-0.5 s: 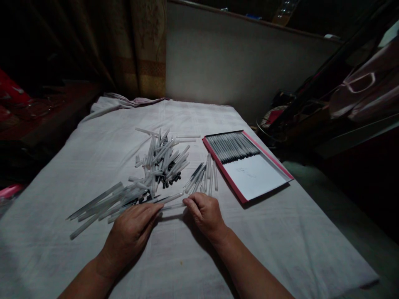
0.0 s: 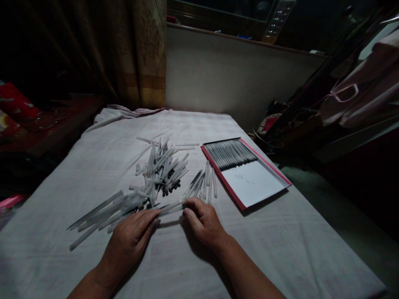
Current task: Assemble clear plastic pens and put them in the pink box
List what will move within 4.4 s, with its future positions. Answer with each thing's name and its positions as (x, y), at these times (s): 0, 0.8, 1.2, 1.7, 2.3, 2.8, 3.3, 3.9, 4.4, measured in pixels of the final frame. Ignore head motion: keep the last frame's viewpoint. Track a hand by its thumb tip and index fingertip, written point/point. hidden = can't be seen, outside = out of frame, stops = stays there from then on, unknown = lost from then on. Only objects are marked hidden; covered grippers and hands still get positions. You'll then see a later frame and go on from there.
clear plastic pen: (170, 211) (170, 212) (170, 211) (169, 211) (170, 212) (170, 213) (169, 213) (185, 192) (188, 194)
left hand: (157, 222)/(162, 212) (158, 223)/(163, 213) (158, 223)/(162, 212) (158, 222)/(162, 213) (158, 223)/(162, 214) (157, 224)/(163, 214) (156, 221)/(161, 209) (151, 201)/(150, 195) (159, 208)/(150, 201)
right hand: (187, 210)/(182, 208) (185, 208)/(184, 216) (185, 208)/(184, 213) (185, 210)/(181, 209) (186, 210)/(184, 215) (186, 207)/(193, 221) (183, 212)/(181, 214) (202, 192)/(201, 194) (208, 193)/(205, 190)

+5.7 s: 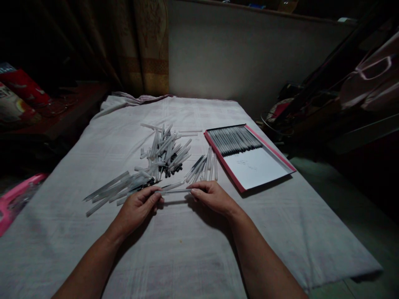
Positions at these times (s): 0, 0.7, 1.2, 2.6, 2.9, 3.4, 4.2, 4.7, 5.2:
clear plastic pen: (175, 191) (173, 189) (254, 131) (249, 133) hidden hidden hidden hidden hidden
clear plastic pen: hidden hidden hidden hidden hidden hidden (157, 173) (157, 178) (159, 181)
left hand: (163, 194)/(163, 192) (163, 188)/(161, 187) (154, 183)/(155, 180) (155, 183)/(155, 182) (155, 183)/(156, 182) (155, 184)/(157, 181) (152, 185)/(149, 175) (155, 189)/(157, 180) (157, 189)/(158, 182)
right hand: (188, 192)/(185, 193) (186, 190)/(184, 197) (262, 136)/(259, 136) (252, 141)/(250, 137) (239, 136)/(237, 132) (180, 162)/(176, 161) (168, 169)/(165, 164) (192, 166)/(188, 166) (199, 172)/(193, 168)

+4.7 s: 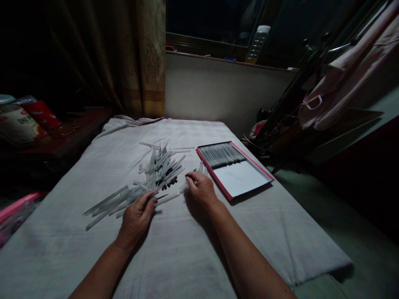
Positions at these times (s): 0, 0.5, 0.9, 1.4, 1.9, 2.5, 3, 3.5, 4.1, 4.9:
clear plastic pen: (156, 190) (157, 192) (157, 192) (158, 194) (161, 195) (160, 195) (152, 189) (154, 190) (156, 191) (167, 196)
black ink refill: hidden hidden hidden (193, 172) (187, 169) (179, 175) hidden hidden hidden hidden
small black pen tip: hidden hidden hidden hidden hidden hidden hidden hidden (174, 177) (178, 192)
left hand: (154, 199)/(155, 192) (155, 200)/(156, 194) (155, 199)/(155, 194) (156, 200)/(157, 196) (158, 201)/(159, 197) (156, 201)/(158, 197) (143, 194)/(147, 192) (150, 196)/(152, 192) (151, 197)/(154, 192) (160, 202)/(163, 194)
right hand: (187, 178)/(183, 178) (193, 184)/(188, 180) (191, 181)/(197, 182) (195, 178)/(198, 177) (182, 180)/(182, 180) (170, 185)/(171, 185) (184, 172)/(179, 171) (177, 178)/(175, 178) (176, 177)/(173, 177) (179, 192)/(175, 191)

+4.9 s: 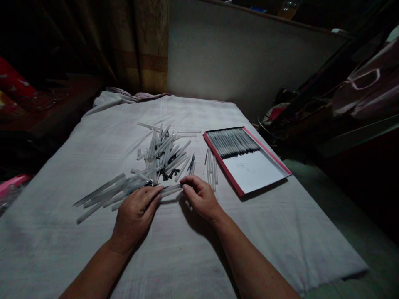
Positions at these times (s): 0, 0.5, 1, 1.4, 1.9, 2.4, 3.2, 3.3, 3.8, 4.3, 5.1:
clear plastic pen: (170, 189) (171, 191) (171, 191) (171, 191) (171, 191) (171, 191) (171, 192) (171, 192) (173, 193) (187, 176) (181, 182)
left hand: (160, 197)/(164, 187) (161, 199)/(164, 190) (161, 199)/(164, 190) (161, 199)/(165, 191) (160, 199)/(164, 190) (161, 199)/(165, 191) (161, 200)/(165, 192) (161, 200)/(165, 192) (160, 187)/(161, 179) (161, 167)/(158, 166) (164, 188)/(160, 180)
right hand: (184, 186)/(179, 184) (183, 186)/(181, 193) (184, 189)/(182, 191) (184, 189)/(183, 193) (183, 191)/(181, 194) (184, 191)/(181, 190) (183, 188)/(186, 200) (184, 187)/(188, 201) (184, 194)/(180, 196) (200, 179)/(197, 181) (199, 185)/(194, 184)

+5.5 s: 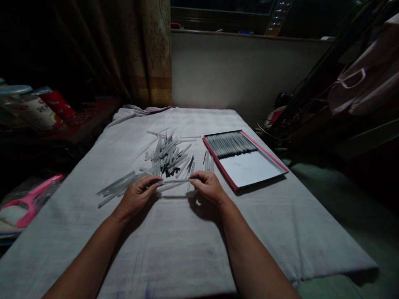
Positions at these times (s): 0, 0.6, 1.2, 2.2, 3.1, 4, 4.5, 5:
clear plastic pen: (176, 181) (175, 184) (183, 174) (245, 138) hidden hidden hidden hidden
clear pen barrel: hidden hidden hidden hidden hidden hidden (176, 159) (164, 179)
left hand: (160, 183)/(162, 181) (165, 187)/(166, 185) (162, 181)/(162, 172) (154, 177)/(153, 173) (152, 176)/(154, 172) (150, 177)/(155, 173) (153, 180)/(156, 175) (160, 188)/(164, 179)
right hand: (191, 181)/(188, 181) (185, 184)/(183, 186) (199, 174)/(196, 179) (248, 144)/(247, 143) (232, 137)/(227, 135) (182, 170)/(182, 170) (177, 161)/(177, 161) (166, 178)/(165, 180)

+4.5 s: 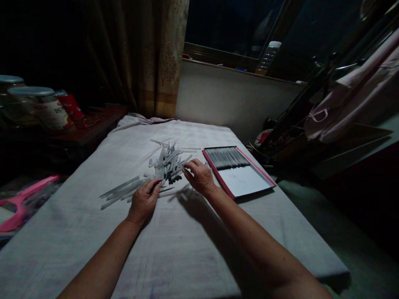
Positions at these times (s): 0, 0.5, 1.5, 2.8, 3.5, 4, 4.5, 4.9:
clear pen barrel: (181, 168) (170, 185) (164, 182) (164, 186) (176, 190) (177, 192) (172, 190) (168, 184)
black ink refill: hidden hidden hidden (200, 169) (203, 176) (194, 182) hidden hidden
left hand: (160, 185)/(162, 181) (165, 193)/(169, 186) (164, 190)/(164, 184) (166, 191)/(165, 185) (174, 199)/(173, 192) (175, 200)/(174, 192) (170, 196)/(171, 190) (164, 192)/(167, 185)
right hand: (183, 170)/(182, 169) (173, 185)/(170, 187) (204, 173)/(202, 174) (205, 161)/(204, 153) (216, 169)/(219, 165) (196, 178)/(194, 173) (181, 187)/(176, 178) (183, 176)/(180, 174)

